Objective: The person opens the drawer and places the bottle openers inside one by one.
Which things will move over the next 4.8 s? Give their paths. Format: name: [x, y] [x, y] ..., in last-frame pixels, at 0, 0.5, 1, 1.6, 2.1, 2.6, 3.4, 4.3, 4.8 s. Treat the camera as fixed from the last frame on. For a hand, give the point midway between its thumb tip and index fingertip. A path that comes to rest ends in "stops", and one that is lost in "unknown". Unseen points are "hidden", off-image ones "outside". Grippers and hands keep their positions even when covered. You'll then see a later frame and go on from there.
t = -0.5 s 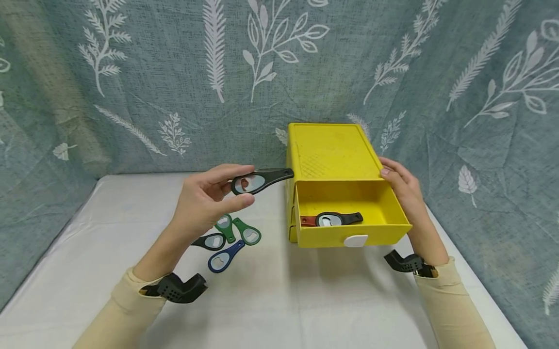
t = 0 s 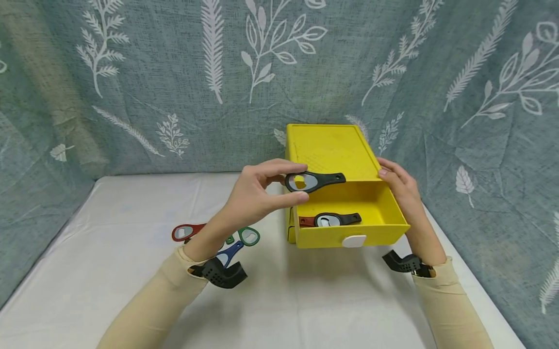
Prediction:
black bottle opener: [313, 180] [331, 178] [322, 207] stops
left hand: [293, 183] [311, 180] [308, 176] [312, 197] [328, 230] [336, 240] [333, 240] [332, 234] [331, 227]

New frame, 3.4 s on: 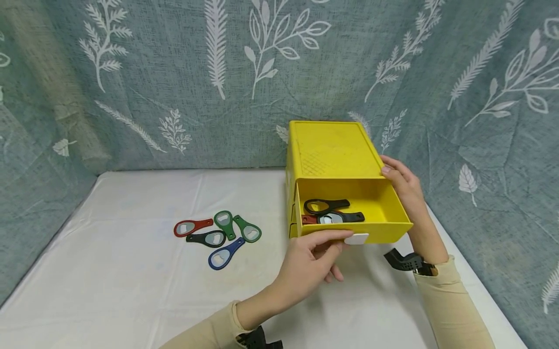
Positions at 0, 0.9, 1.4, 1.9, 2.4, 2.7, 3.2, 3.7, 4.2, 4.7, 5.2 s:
yellow top drawer: [351, 215] [350, 211] [348, 207] [347, 206] [344, 199] [343, 194] stops
left hand: [336, 236] [335, 230] [333, 223] [331, 218] [327, 206] [326, 198] [324, 192] [323, 193] [318, 209] [318, 215] [316, 215]

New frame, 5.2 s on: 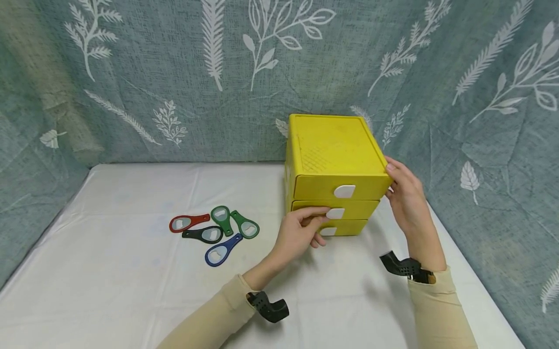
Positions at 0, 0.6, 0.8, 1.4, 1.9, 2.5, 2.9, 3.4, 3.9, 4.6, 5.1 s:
yellow middle drawer: [336, 210] [337, 213] [337, 214] [337, 220] [340, 225] stops
left hand: [316, 212] [319, 217] [319, 218] [321, 228] [325, 241] [326, 247] [319, 253] [242, 244] [211, 237] [213, 250] [212, 251]

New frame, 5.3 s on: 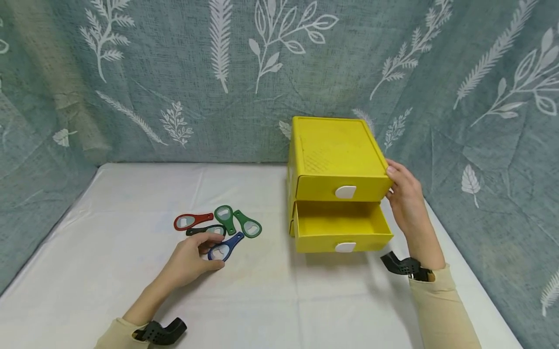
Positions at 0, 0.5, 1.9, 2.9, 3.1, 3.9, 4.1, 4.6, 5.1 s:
blue bottle opener: [224, 248] [224, 250] [224, 247] [238, 216] [264, 214] [320, 215] [323, 213] [317, 227] [317, 227]
left hand: [216, 248] [216, 252] [217, 246] [226, 216] [251, 215] [309, 216] [313, 215] [300, 212] [245, 220]

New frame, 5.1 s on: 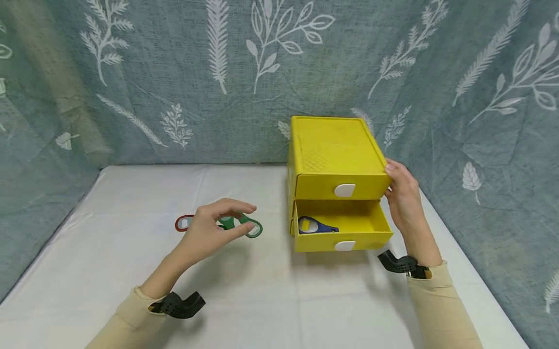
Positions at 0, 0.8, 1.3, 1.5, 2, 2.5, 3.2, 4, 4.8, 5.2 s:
left hand: [243, 219] [189, 227] [185, 227] [184, 229] [183, 228] [183, 231] [187, 241] stops

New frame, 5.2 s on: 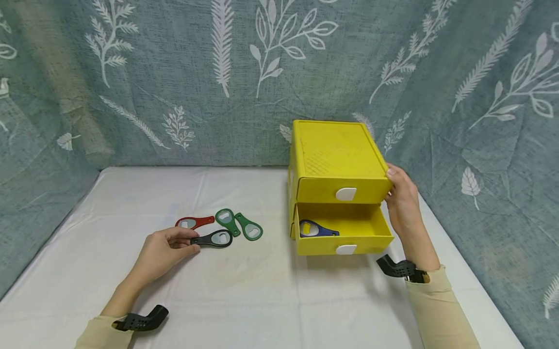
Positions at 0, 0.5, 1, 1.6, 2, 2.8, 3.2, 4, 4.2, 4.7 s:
black bottle opener: [213, 239] [213, 239] [213, 236] [228, 219] [256, 211] [329, 212] [323, 232] stops
left hand: [191, 240] [192, 238] [190, 234] [201, 219] [229, 211] [303, 210] [306, 211] [197, 208] [184, 213] [179, 221]

